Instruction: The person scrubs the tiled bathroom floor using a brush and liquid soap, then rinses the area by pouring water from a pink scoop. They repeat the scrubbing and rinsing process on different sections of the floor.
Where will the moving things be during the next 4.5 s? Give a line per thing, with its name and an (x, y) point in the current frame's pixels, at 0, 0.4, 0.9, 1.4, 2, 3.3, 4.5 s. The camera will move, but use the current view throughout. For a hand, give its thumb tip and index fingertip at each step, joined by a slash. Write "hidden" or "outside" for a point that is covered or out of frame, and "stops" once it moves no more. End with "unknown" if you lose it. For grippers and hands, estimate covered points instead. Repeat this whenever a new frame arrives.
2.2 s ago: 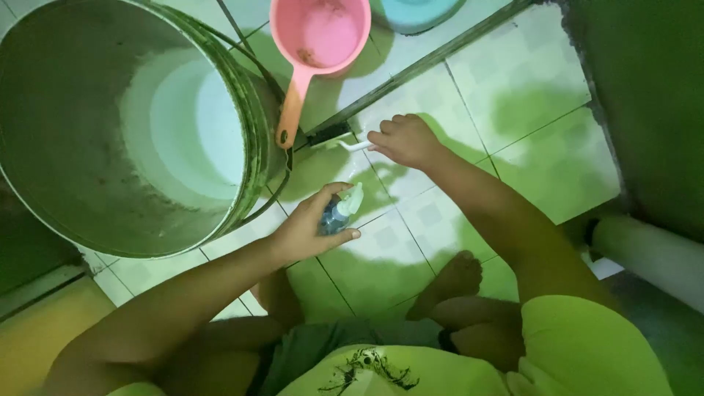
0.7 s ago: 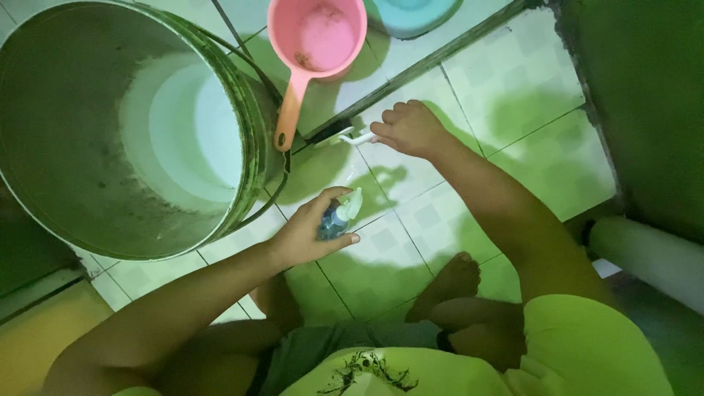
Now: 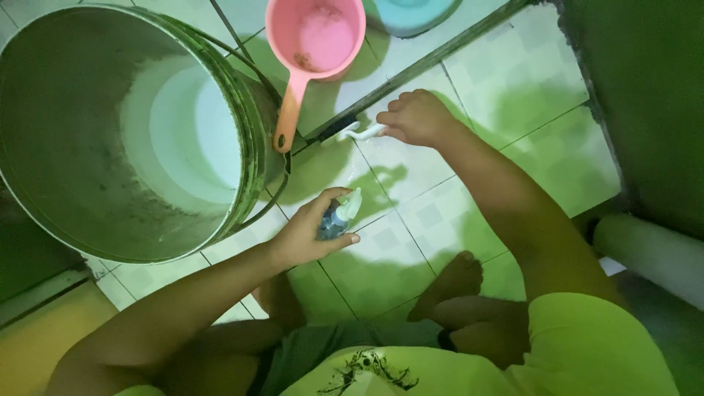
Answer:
white scrub brush: (356, 134) (355, 134) (349, 134) (362, 130) (360, 132) (376, 121) (378, 121)
right hand: (381, 132)/(385, 122) (377, 132)/(382, 123) (371, 134)/(378, 123) (384, 132)/(386, 121) (381, 135)/(384, 124) (397, 119)/(403, 108) (401, 119)/(404, 108)

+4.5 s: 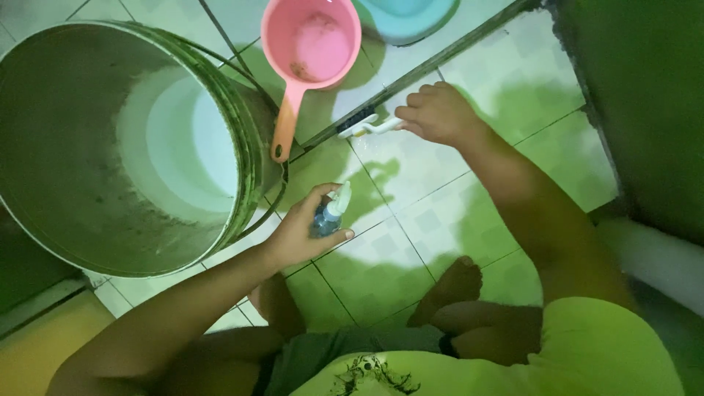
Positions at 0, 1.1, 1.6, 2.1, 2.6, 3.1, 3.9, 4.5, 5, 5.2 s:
white scrub brush: (375, 128) (385, 124) (385, 119) (416, 101) (406, 111) (408, 109) (394, 118) (405, 112) (410, 109) (378, 124)
right hand: (399, 125)/(401, 114) (407, 124)/(403, 117) (400, 122)/(413, 117) (435, 101)/(446, 95) (424, 111)/(435, 102) (431, 108)/(438, 96) (415, 117)/(421, 107) (426, 113)/(433, 101) (435, 111)/(438, 97) (400, 121)/(405, 110)

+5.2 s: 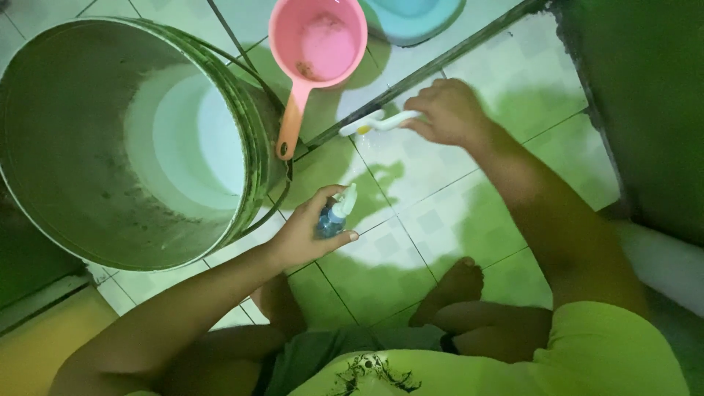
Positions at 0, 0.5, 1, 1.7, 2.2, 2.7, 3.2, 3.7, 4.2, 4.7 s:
white scrub brush: (381, 124) (417, 107) (340, 141) (345, 144) (412, 104) (448, 79) (362, 133) (438, 104) (418, 116) (396, 150)
blue soap spray bottle: (334, 215) (329, 219) (330, 221) (336, 221) (335, 223) (334, 225) (339, 221) (335, 222) (337, 222) (345, 225)
left hand: (352, 239)/(345, 192) (347, 242)/(339, 197) (348, 245)/(339, 198) (354, 244)/(346, 197) (352, 247)/(344, 201) (355, 249)/(345, 200) (357, 247)/(349, 201) (353, 246)/(344, 200) (357, 246)/(349, 200) (363, 248)/(355, 200)
right hand: (402, 122)/(407, 111) (440, 110)/(446, 99) (361, 141)/(363, 131) (369, 147)/(369, 135) (435, 115)/(439, 97) (472, 89)/(478, 86) (380, 135)/(382, 124) (455, 113)/(464, 102) (435, 124)/(443, 117) (412, 166)/(416, 158)

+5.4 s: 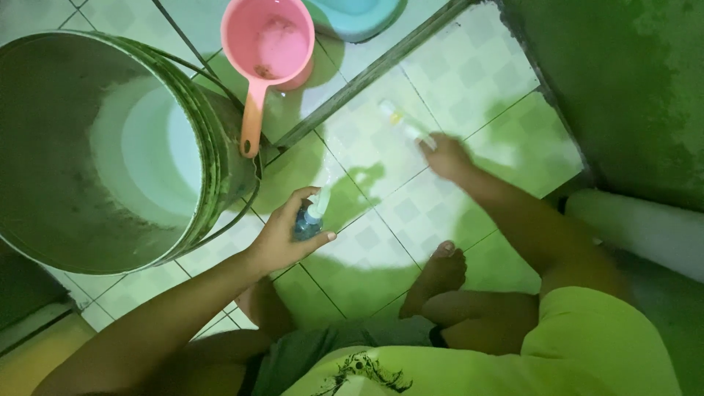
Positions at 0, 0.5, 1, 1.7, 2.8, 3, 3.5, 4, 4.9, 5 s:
white scrub brush: (406, 125) (442, 130) (396, 207) (429, 183) (486, 124) (418, 174) (517, 91) (461, 110) (512, 67) (516, 65)
blue soap spray bottle: (310, 217) (306, 216) (309, 216) (313, 218) (405, 182) (404, 177) (386, 171) (389, 171) (384, 163) (384, 164)
left hand: (329, 238)/(317, 196) (329, 238)/(315, 194) (332, 237)/(317, 194) (335, 239)/(320, 196) (427, 195)/(417, 150) (426, 189)/(414, 142) (410, 179)/(396, 133) (412, 180)/(396, 137) (407, 172)/(391, 128) (408, 172)/(393, 129)
right hand: (417, 144)/(429, 138) (454, 147)/(460, 146) (416, 210)/(418, 206) (449, 196)/(456, 187) (490, 147)/(494, 152) (439, 185)/(443, 184) (517, 108)/(514, 123) (475, 127)/(483, 128) (516, 86)/(511, 101) (518, 84)/(514, 100)

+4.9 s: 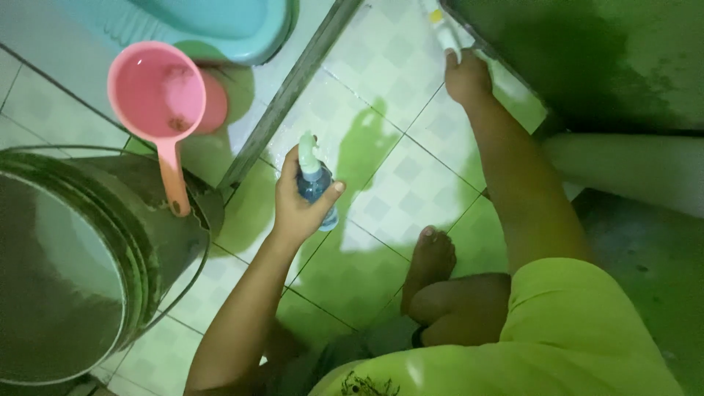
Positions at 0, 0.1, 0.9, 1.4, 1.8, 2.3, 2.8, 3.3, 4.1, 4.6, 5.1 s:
white scrub brush: (442, 29) (446, 24) (402, 37) (408, 12) (339, 114) (414, 56) (469, 76) (490, 121) (440, 151) (465, 156) (443, 177)
blue soap spray bottle: (315, 181) (315, 182) (315, 186) (316, 185) (318, 181) (320, 185) (332, 191) (379, 196) (393, 199) (400, 201) (407, 206)
left hand: (340, 184)/(313, 143) (341, 184)/(315, 143) (339, 186)/(316, 146) (340, 187)/(317, 149) (344, 185)/(319, 142) (347, 188)/(324, 146) (358, 195)/(333, 153) (403, 203)/(383, 162) (414, 208)/(398, 167) (423, 210)/(407, 171) (430, 217)/(413, 175)
right hand: (451, 48)/(454, 62) (453, 44)/(457, 61) (409, 55)/(420, 65) (414, 29)/(428, 34) (357, 121)/(374, 132) (421, 75)/(431, 86) (474, 100)/(482, 108) (498, 146)/(500, 150) (443, 183)/(439, 185) (461, 189)/(455, 197) (446, 203)/(439, 219)

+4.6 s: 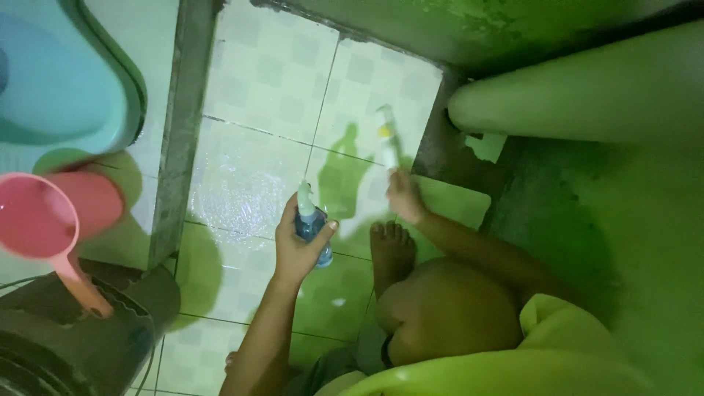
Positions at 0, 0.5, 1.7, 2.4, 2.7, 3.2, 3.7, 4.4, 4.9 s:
white scrub brush: (388, 141) (375, 169) (401, 120) (367, 114) (341, 106) (374, 86) (404, 110) (306, 126) (271, 100)
blue soap spray bottle: (311, 224) (318, 227) (330, 210) (315, 172) (307, 149) (308, 151) (297, 154) (216, 230) (163, 301)
left hand: (335, 224)/(309, 192) (343, 229)/(315, 194) (355, 214)/(328, 179) (341, 168)/(304, 136) (336, 139)/(294, 112) (333, 139)/(292, 113) (324, 143)/(286, 117) (238, 217)/(193, 195) (185, 289)/(144, 259)
right hand: (396, 173)/(396, 183) (386, 193)/(387, 210) (401, 148)/(390, 158) (379, 144)/(373, 149) (359, 132)/(352, 143) (374, 115)/(369, 127) (400, 140)/(391, 153) (326, 149)/(336, 158) (289, 115)/(305, 107)

